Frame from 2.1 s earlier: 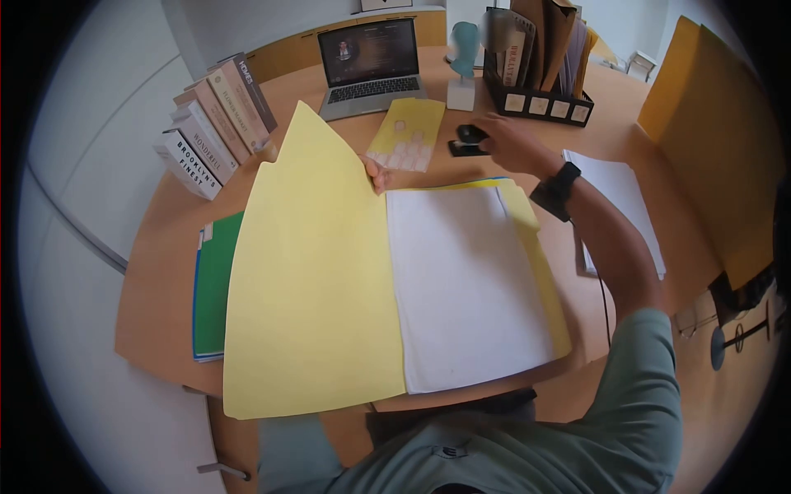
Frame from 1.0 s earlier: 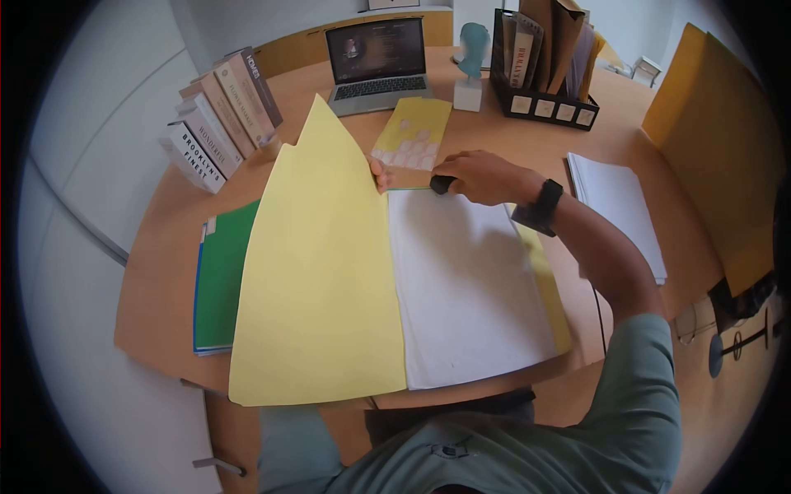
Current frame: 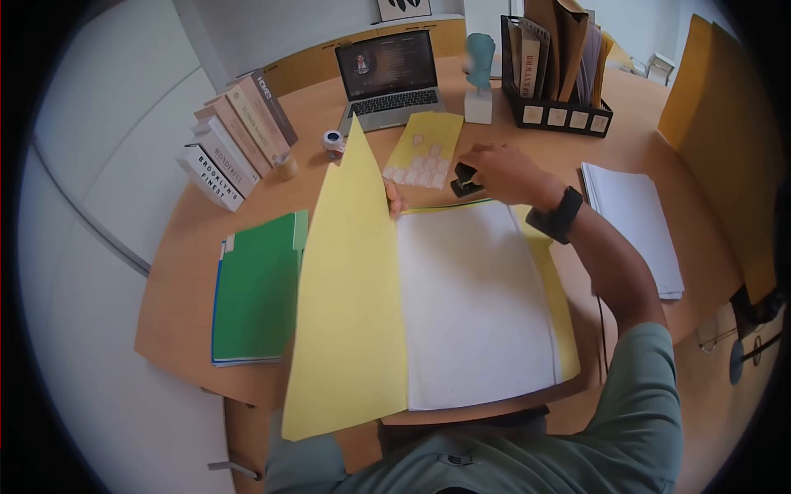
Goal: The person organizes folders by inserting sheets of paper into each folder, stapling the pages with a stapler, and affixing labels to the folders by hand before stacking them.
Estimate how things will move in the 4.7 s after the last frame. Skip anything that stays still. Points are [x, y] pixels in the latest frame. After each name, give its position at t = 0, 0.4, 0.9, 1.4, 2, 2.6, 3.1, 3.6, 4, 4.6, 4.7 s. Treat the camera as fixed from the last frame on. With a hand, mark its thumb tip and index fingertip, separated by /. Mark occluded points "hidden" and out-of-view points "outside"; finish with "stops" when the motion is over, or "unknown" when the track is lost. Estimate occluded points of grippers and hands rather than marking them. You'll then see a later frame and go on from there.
black stapler: [477, 180] [528, 163] [538, 165] stops
yellow folder: [400, 303] [475, 279] [469, 298] [459, 299] [465, 314] [479, 324] [254, 277] [258, 286] [258, 286] [228, 303] [228, 303]
left hand: [372, 191]/[386, 206] [397, 185]/[398, 190] [391, 225]/[387, 215] [377, 213]/[384, 218] [383, 203]/[385, 197] [435, 234]/[438, 231] [205, 266]/[212, 270] [207, 282]/[214, 285] [216, 258]/[218, 261] [436, 200]/[440, 199] [433, 201]/[438, 199]
right hand: [482, 183]/[468, 167] [527, 161]/[525, 157] [446, 165]/[444, 161] [442, 178]/[443, 177] [398, 218]/[404, 210] [448, 154]/[451, 153] [535, 167]/[526, 178] [546, 199]/[535, 207] [565, 192]/[551, 200] [551, 201]/[537, 205] [548, 201]/[535, 205]

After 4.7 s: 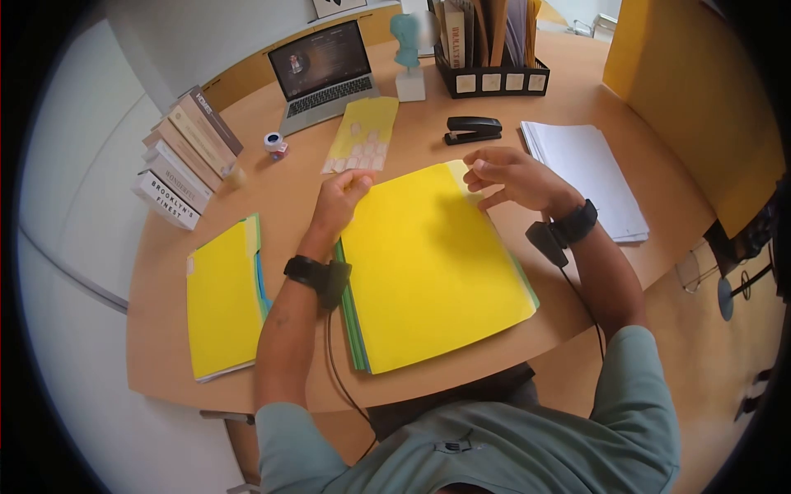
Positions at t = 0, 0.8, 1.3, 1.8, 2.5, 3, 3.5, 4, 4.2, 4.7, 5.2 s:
black stapler: [472, 130] [472, 130] [472, 130] [472, 130] [472, 130] [472, 130] [472, 130] [472, 130] [465, 130] [400, 152] [392, 173]
yellow folder: [433, 267] [364, 287] [358, 285] stops
white paper sheets: [590, 177] [590, 177] [593, 170] [485, 177] [422, 270] [418, 274] [415, 276] [423, 276] stops
left hand: [368, 181]/[374, 179] [307, 182]/[319, 192] [302, 185]/[315, 195] [296, 191]/[310, 200] [296, 190]/[314, 194] [297, 191]/[317, 192] [297, 188]/[320, 185] [296, 187]/[320, 183] [295, 185]/[319, 181] stops
right hand: [478, 160]/[468, 167] [593, 146]/[604, 132] [622, 159]/[624, 159] [540, 128]/[539, 135] [462, 213]/[462, 212] [462, 217]/[474, 223] [461, 222]/[476, 216] [470, 154]/[470, 140] [471, 130]/[459, 109] [412, 151]/[388, 138] [403, 180]/[380, 169]

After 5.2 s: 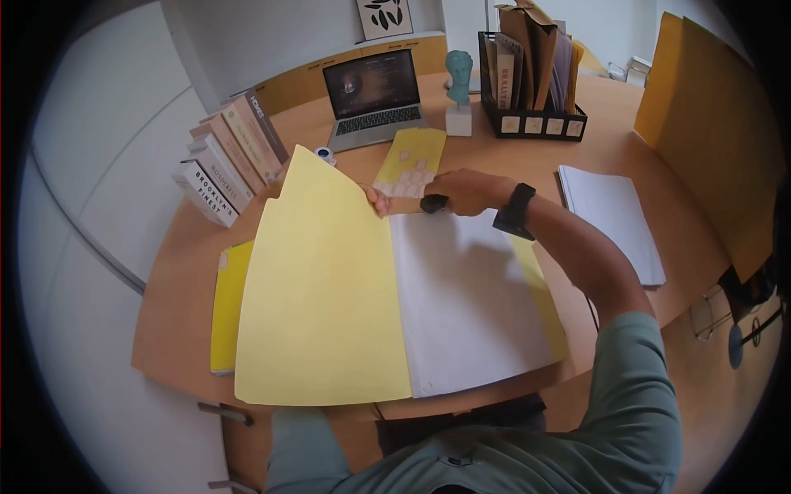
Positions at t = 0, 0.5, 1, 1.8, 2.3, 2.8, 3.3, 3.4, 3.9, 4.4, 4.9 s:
black stapler: [442, 201] [440, 215] [442, 198] [503, 175] stops
yellow folder: [397, 303] [396, 302] [393, 300] [466, 291] [455, 295] [454, 292] [448, 298] [448, 298] [446, 292] [431, 280] [245, 287]
left hand: [354, 197]/[380, 197] [351, 203]/[377, 203] [359, 196]/[378, 205] [386, 222]/[372, 218] [379, 219]/[382, 217] [376, 216]/[380, 214] [371, 210]/[372, 207] [372, 210]/[373, 210] [388, 216]/[392, 222] [409, 226]/[414, 224] [195, 274]/[204, 269]
right hand: [452, 209]/[430, 197] [449, 218]/[431, 209] [452, 201]/[436, 195] [477, 153]/[476, 151] [422, 195]/[423, 190] [426, 190]/[424, 188] [379, 229]/[383, 217] [379, 217]/[382, 213] [393, 210]/[389, 200] [420, 143]/[425, 150] [434, 112]/[436, 115]

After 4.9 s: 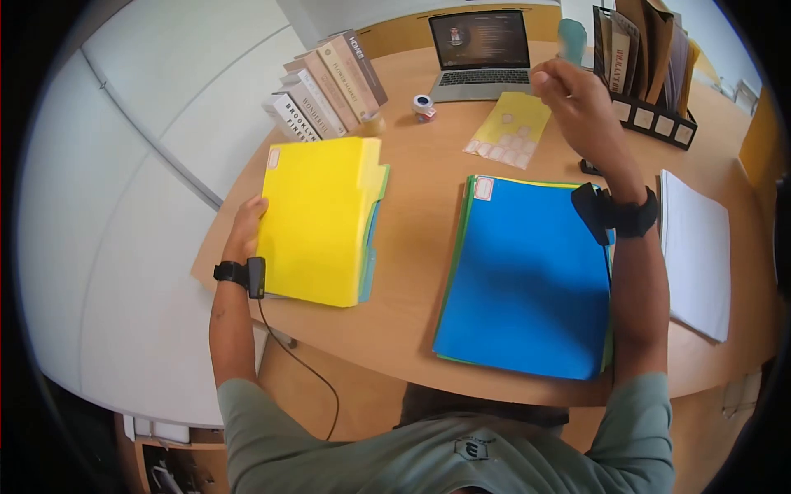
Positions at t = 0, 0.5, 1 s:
yellow folder: [316, 220] [327, 233] [326, 234]
left hand: [269, 200]/[279, 196] [288, 200]/[292, 202] [517, 180]/[521, 175]
right hand: [538, 75]/[540, 79] [530, 86]/[533, 93] [616, 163]/[602, 171]

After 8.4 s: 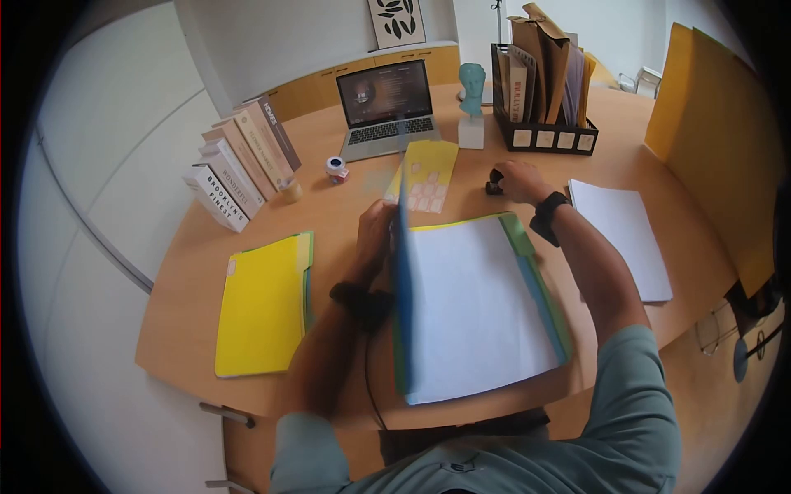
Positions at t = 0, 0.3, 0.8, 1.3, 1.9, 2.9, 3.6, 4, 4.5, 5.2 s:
blue folder: [405, 296] [481, 298] [460, 308] [454, 303] [455, 307] [388, 282] [258, 305] stops
green folder: hidden hidden hidden hidden hidden [491, 319] [491, 319] [491, 319] [483, 306] [442, 307]
left hand: [396, 203]/[401, 213] [401, 233]/[388, 224] [390, 237]/[389, 229] [381, 230]/[391, 225] [383, 226]/[385, 224] [324, 239]/[333, 243] [214, 293]/[214, 300] [396, 262]/[389, 230] [430, 295]/[416, 236] [392, 199]/[405, 196]
right hand: [502, 185]/[498, 178] [509, 154]/[508, 158] [431, 197]/[431, 197] [439, 207]/[435, 205] [390, 221]/[394, 217] [487, 138]/[484, 156] [527, 195]/[524, 207] [527, 206]/[528, 220] [518, 214]/[518, 219] [461, 165]/[426, 160]

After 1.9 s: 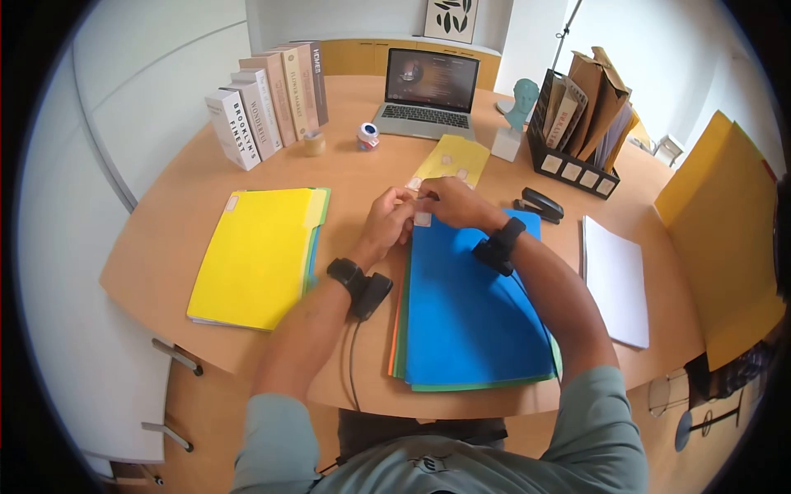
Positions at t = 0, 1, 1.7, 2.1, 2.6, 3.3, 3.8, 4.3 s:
blue folder: [477, 303] [421, 261] [251, 252] [268, 256] stops
green folder: hidden [519, 320] [519, 320] [519, 320] [509, 307] [487, 299] [450, 293] [449, 289]
left hand: [416, 205]/[417, 204] [356, 200]/[361, 208] [206, 227]/[203, 234] [425, 244]/[421, 211] [443, 285]/[439, 224] [443, 181]/[449, 183] [425, 175]/[439, 187] [426, 174]/[439, 186]
right hand: [424, 203]/[427, 200] [545, 155]/[535, 170] [554, 218]/[546, 227] [555, 227]/[551, 240] [548, 232]/[542, 236] [545, 172]/[503, 156] [630, 265]/[639, 259] [642, 270]/[643, 268]

